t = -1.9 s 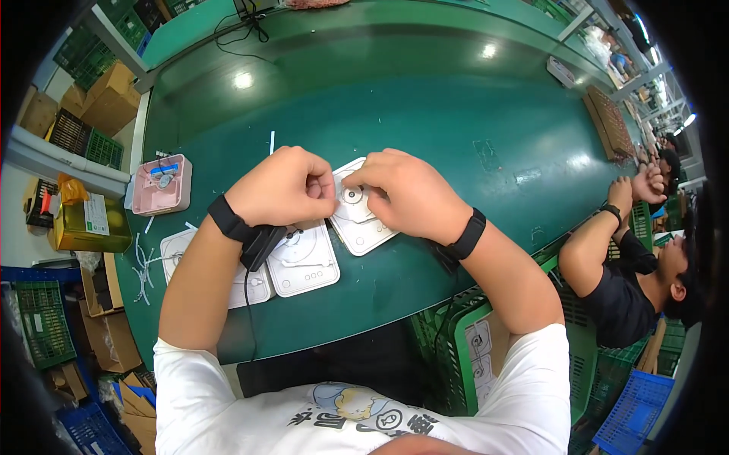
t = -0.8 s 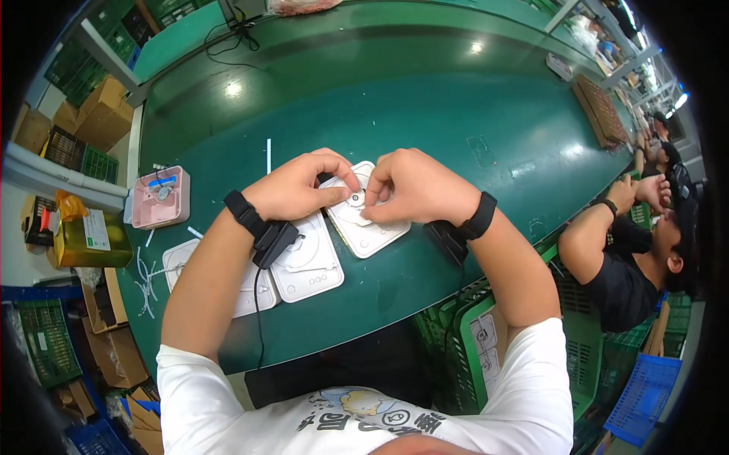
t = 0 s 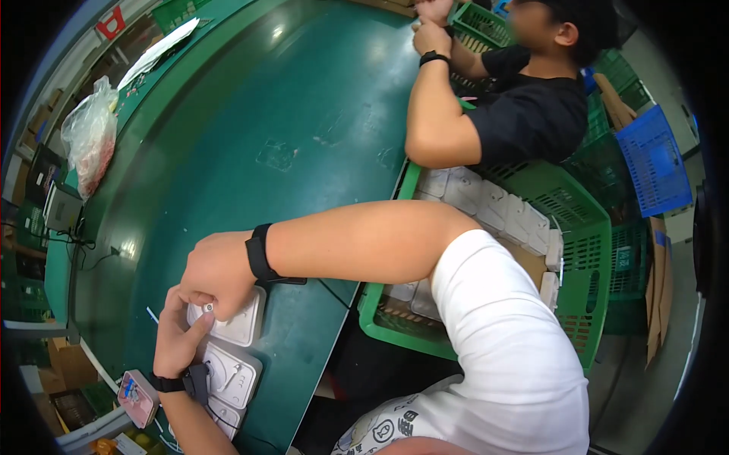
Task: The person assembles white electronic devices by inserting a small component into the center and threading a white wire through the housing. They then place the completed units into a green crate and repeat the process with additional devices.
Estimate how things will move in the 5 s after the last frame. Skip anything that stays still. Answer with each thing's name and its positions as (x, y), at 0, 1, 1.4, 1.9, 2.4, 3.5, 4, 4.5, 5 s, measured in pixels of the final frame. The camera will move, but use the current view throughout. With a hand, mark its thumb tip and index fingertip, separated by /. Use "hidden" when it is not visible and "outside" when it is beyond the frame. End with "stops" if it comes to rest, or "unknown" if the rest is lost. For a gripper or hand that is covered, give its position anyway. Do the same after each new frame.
white square device: (229, 314) (232, 313) (238, 299) (236, 303) (234, 310) (229, 313) (228, 314) (229, 314) (239, 303)
left hand: (211, 318)/(203, 303) (217, 311)/(204, 305) (208, 302)/(208, 299) (213, 305)/(214, 297) (216, 300)/(215, 293) (210, 321)/(202, 307) (209, 321)/(201, 309) (212, 315)/(202, 303) (225, 304)/(212, 298)
right hand: (224, 311)/(218, 301) (221, 301)/(215, 289) (233, 294)/(222, 285) (229, 288)/(220, 287) (227, 304)/(223, 298) (229, 316)/(227, 302) (226, 314)/(223, 300) (219, 305)/(211, 296) (231, 299)/(219, 290)

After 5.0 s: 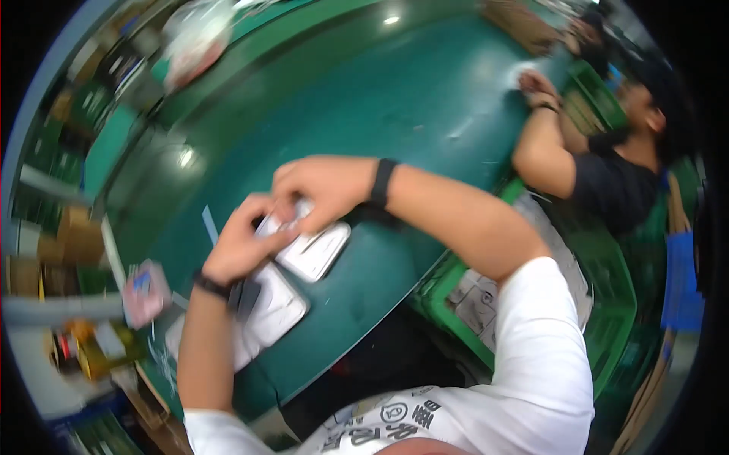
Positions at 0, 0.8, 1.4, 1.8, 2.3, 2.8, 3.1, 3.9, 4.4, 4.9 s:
white square device: (305, 241) (300, 225) (296, 232) (306, 233) (320, 235) (318, 231) (321, 230) (314, 235) (289, 273) (405, 130)
left hand: (290, 236)/(279, 226) (282, 235)/(279, 212) (245, 274)/(252, 227) (270, 254)/(269, 232) (284, 245)/(284, 234) (311, 238)/(305, 239) (314, 237)/(308, 235) (326, 230)/(304, 213) (250, 202)/(304, 202) (290, 322)/(232, 272)
right hand: (300, 234)/(291, 221) (309, 219)/(306, 193) (259, 213)/(271, 197) (265, 215)/(276, 206) (277, 221)/(296, 208) (308, 207)/(316, 197) (313, 205)/(319, 197) (311, 200)/(315, 192) (337, 268)/(275, 228) (400, 151)/(423, 111)

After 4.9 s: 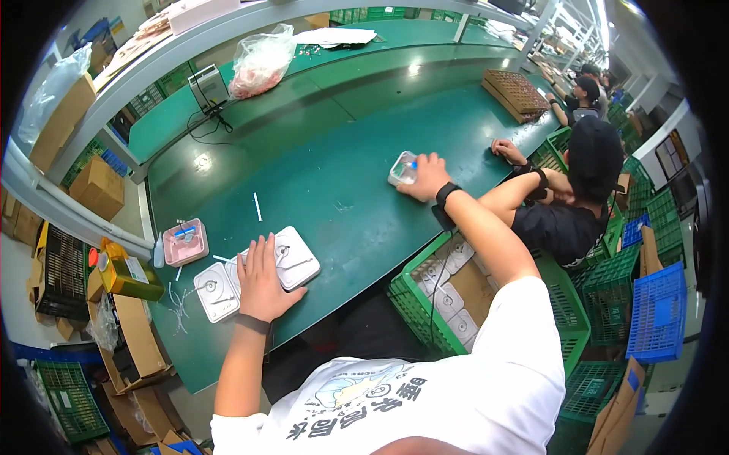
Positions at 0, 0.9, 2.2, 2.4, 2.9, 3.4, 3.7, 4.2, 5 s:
white square device: (406, 171) (446, 143) stops
white square device: (292, 258) (330, 289) (328, 281) (328, 281) (328, 281) (328, 281) (328, 280) (323, 282) (329, 285)
left hand: (299, 286)/(270, 235) (341, 322)/(296, 264) (344, 313)/(302, 264) (343, 313)/(303, 264) (342, 312)/(304, 265) (327, 278)/(304, 246) (311, 279)/(308, 273) (320, 293)/(313, 289) (335, 316)/(316, 275)
right hand: (400, 186)/(422, 160) (333, 288)/(328, 279) (342, 271)/(343, 266) (339, 270)/(341, 264) (340, 274)/(337, 267) (331, 268)/(328, 256) (337, 269)/(326, 261) (339, 275)/(320, 272) (337, 285)/(342, 279)

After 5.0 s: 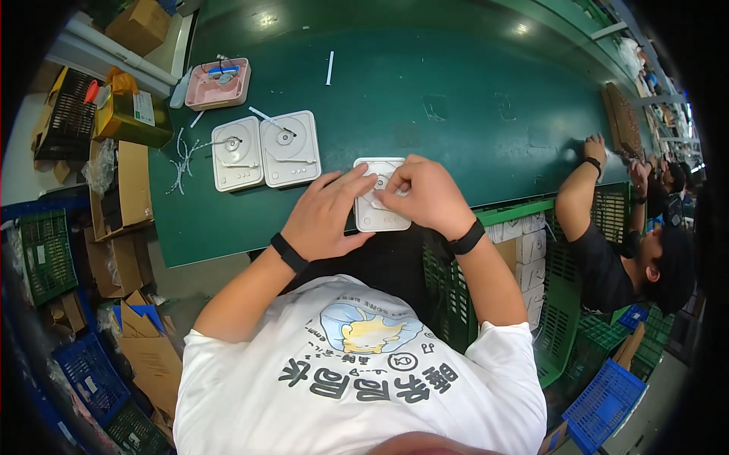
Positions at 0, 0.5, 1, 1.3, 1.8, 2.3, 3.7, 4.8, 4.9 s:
left hand: (367, 230)/(372, 176) (361, 231)/(378, 187) (363, 230)/(379, 193) (367, 229)/(384, 191) (367, 206)/(368, 198) (371, 200)/(365, 200) (370, 187)/(369, 161) (372, 207)/(375, 162) (371, 203)/(373, 162)
right hand: (387, 197)/(395, 192) (395, 197)/(399, 189) (394, 192)/(400, 184) (390, 191)/(399, 180) (392, 202)/(403, 189) (389, 198)/(402, 189) (396, 200)/(400, 187) (396, 190)/(399, 161) (394, 196)/(396, 162)

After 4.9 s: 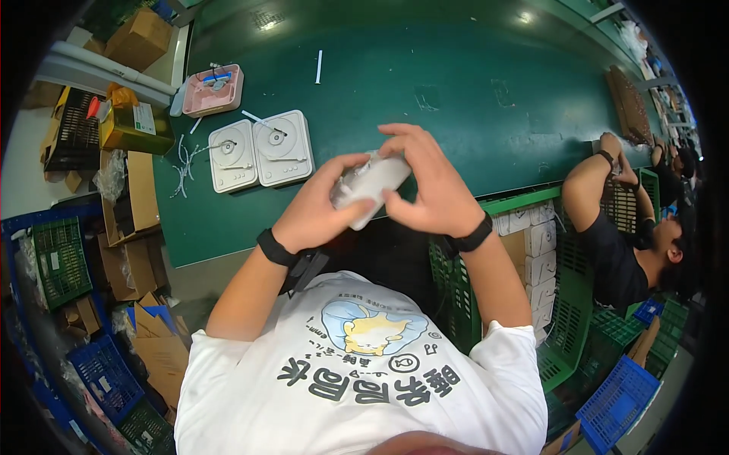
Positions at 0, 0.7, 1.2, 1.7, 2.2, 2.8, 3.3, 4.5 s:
white square device: (370, 187) (540, 109) stops
white square device: (282, 148) (288, 144) (347, 183) (357, 192) stops
left hand: (365, 198)/(366, 156) (301, 179)/(293, 145) (353, 216)/(329, 165) (367, 227)/(324, 163) (366, 229)/(334, 165) (365, 229)/(338, 166) stops
right hand: (386, 189)/(386, 154) (518, 111)/(550, 106) (352, 168)/(352, 156) (368, 182)/(370, 171) (373, 191)/(373, 184) (375, 190)/(380, 180) stops

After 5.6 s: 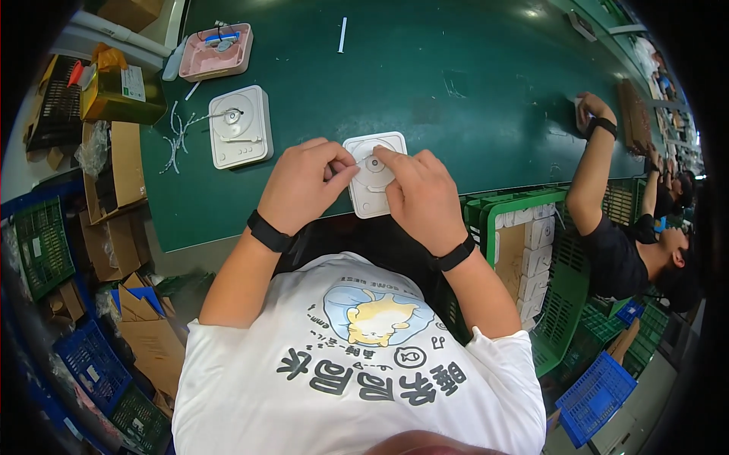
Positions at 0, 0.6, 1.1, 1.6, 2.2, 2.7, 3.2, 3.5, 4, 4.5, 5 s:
white square device: (376, 174) (374, 179) (375, 179) (375, 181) (370, 188) (373, 181) (375, 184) (344, 217) (588, 112) stops
white square device: (240, 126) (240, 126) (240, 126) (240, 126) (240, 126) (240, 126) (240, 126) (240, 126) (258, 130) (355, 182) (358, 183)
left hand: (352, 171)/(350, 163) (372, 207)/(366, 152) (370, 215)/(365, 152) (367, 216)/(376, 170) (358, 199)/(366, 170) (363, 188)/(359, 186) (359, 195)/(359, 152) (346, 185)/(328, 135) (286, 165)/(238, 84) (371, 216)/(332, 144) (377, 213)/(323, 147)
right hand: (400, 180)/(377, 154) (390, 180)/(374, 160) (373, 186)/(379, 176) (390, 175)/(394, 164) (387, 176)/(398, 165) (386, 184)/(394, 173) (385, 192)/(388, 165) (375, 193)/(355, 147) (489, 93)/(510, 76) (375, 168)/(374, 158) (367, 171)/(373, 162)

